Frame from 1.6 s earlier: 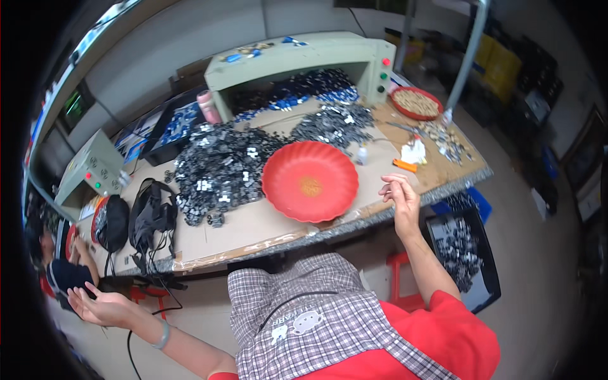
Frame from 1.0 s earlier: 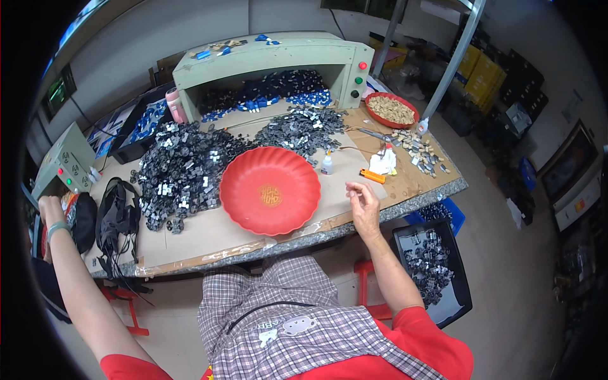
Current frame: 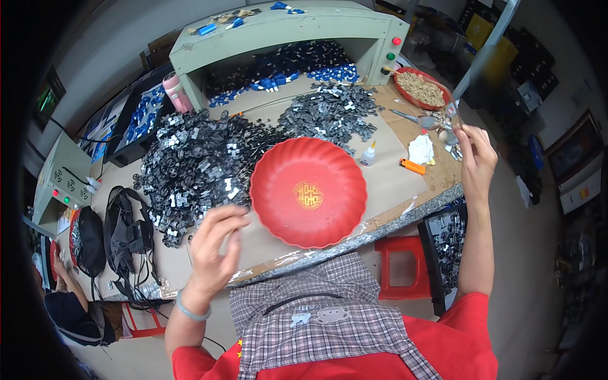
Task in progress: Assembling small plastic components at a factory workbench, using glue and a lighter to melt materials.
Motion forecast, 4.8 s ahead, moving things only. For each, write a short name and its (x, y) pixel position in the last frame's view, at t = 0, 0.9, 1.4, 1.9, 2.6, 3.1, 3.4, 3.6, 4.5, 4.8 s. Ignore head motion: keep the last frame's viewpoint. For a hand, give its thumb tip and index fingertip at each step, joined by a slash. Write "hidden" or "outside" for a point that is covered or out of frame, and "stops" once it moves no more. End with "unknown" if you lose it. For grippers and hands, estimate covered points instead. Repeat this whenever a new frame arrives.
brown-framed eyeglasses: (453, 118) (146, 310) outside outside hidden hidden hidden hidden hidden hidden
left hand: (236, 230)/(244, 220) (144, 336)/(141, 319) unknown
right hand: (461, 134)/(458, 128) (330, 303)/(326, 286) outside outside (456, 377)/outside outside outside outside unknown

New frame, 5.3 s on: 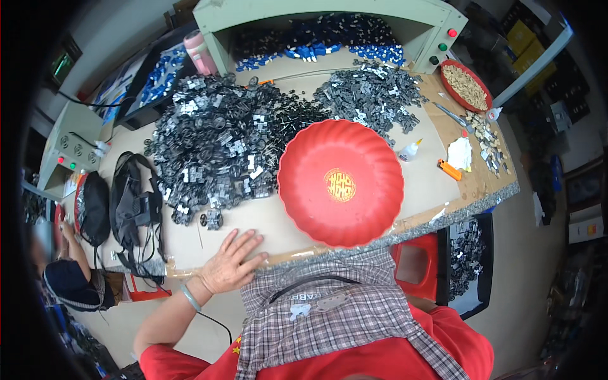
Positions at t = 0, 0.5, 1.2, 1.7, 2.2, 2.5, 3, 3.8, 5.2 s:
red scalloped plastic bowl: (340, 183) (340, 183) (340, 183) (340, 183) (340, 183) (340, 183) (338, 174) (458, 127) (446, 127)
small glue bottle with yellow nozzle: (409, 151) (409, 151) (409, 151) (409, 151) (409, 151) (409, 151) (409, 151) (409, 151) (377, 155)
left hand: (250, 275)/(263, 258) (257, 295)/(258, 291) (246, 284)/(246, 280) (241, 283)/(241, 280) (254, 303)/(252, 298) (265, 300)/(263, 296) (270, 224)/(270, 213) (248, 206)/(251, 207) (247, 191)/(247, 178)

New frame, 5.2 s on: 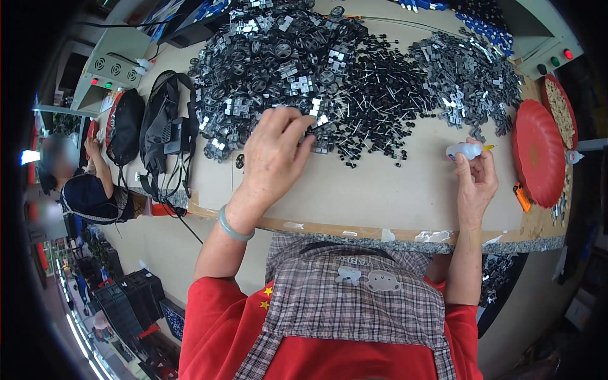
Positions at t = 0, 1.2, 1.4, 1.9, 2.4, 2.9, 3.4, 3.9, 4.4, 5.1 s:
small glue bottle with yellow nozzle: (466, 150) (439, 173) (434, 182) (431, 184) (415, 164) (421, 189) (389, 215) (384, 217) (379, 217) (403, 199)
gray wheeled toy chassis: hidden (372, 168) (369, 176) (328, 169) (350, 204) (362, 198) (364, 200) (364, 200) (366, 203) (373, 207)
small axle with black wheels: hidden (400, 159) (400, 159) (400, 159) (399, 160) (387, 178) (373, 197) (372, 195) (374, 197) (377, 196)
left hand: (305, 137)/(310, 122) (365, 173)/(369, 155) (366, 184)/(366, 163) (324, 171)/(321, 153) (342, 206)/(346, 183) (360, 200)/(366, 177) (363, 206)/(371, 185) (364, 206)/(371, 186) (366, 212)/(374, 191) (363, 197)/(371, 189)
right hand: (460, 152)/(468, 141) (438, 179)/(436, 151) (427, 190)/(431, 162) (425, 192)/(433, 171) (410, 163)/(413, 154) (408, 186)/(408, 175) (389, 215)/(384, 198) (386, 213)/(383, 198) (386, 214)/(383, 200) (384, 202)/(388, 189)

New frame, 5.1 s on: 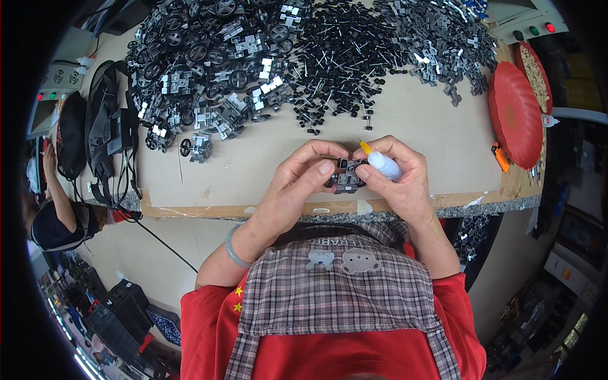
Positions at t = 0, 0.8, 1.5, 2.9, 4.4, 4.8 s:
small glue bottle with yellow nozzle: (382, 164) (394, 167) (391, 175) (403, 153) (489, 184) (444, 218)
orange lighter: (501, 158) (501, 158) (501, 158) (501, 158) (487, 164) (433, 200)
gray wheeled toy chassis: (346, 176) (325, 175) (325, 175) (332, 171) hidden (307, 152)
small axle with black wheels: (351, 163) (328, 161) (330, 162) (335, 157) hidden hidden
left hand: (333, 165)/(342, 155) (313, 158)/(322, 154) (315, 156)/(325, 153) (321, 155)/(337, 148) (334, 174)/(349, 167) (434, 207)/(444, 188)
right hand: (358, 169)/(361, 154) (385, 172)/(389, 150) (390, 182)/(403, 142) (408, 153)/(413, 131) (487, 181)/(496, 169) (432, 207)/(433, 196)

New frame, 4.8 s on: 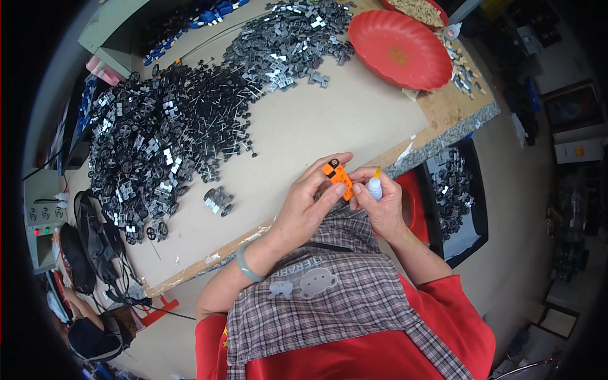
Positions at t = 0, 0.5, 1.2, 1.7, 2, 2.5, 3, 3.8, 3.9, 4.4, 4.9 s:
small glue bottle with yellow nozzle: (375, 187) (413, 205) (391, 200) (373, 199) stops
orange lighter: (338, 179) (380, 209) (364, 190) (357, 191) stops
left hand: (341, 185)/(346, 163) (373, 207)/(382, 210) (373, 194)/(359, 183) (365, 191)/(354, 190) stops
right hand: (355, 185)/(351, 175) (415, 207)/(412, 195) (401, 196)/(394, 194) (384, 193)/(372, 190) stops

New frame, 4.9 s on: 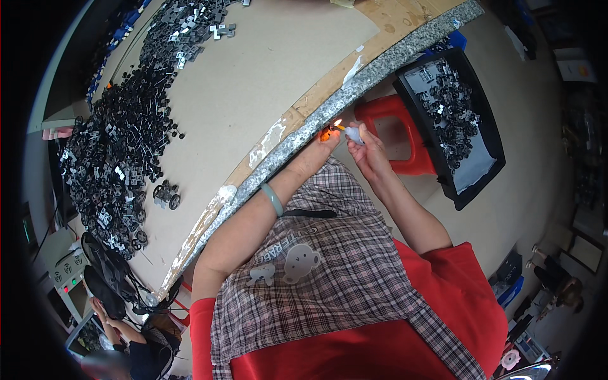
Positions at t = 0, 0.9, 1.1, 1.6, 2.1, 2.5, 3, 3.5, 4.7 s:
small glue bottle with yellow nozzle: (353, 134) hidden hidden (361, 133) (363, 134) (363, 135) (362, 136) (365, 136) (370, 137)
left hand: (341, 134)/(328, 127) (342, 133)/(333, 124) (341, 133)/(331, 123) (334, 140)/(316, 119) (335, 141)/(318, 120) (337, 140)/(320, 122) (337, 141)/(323, 127) stops

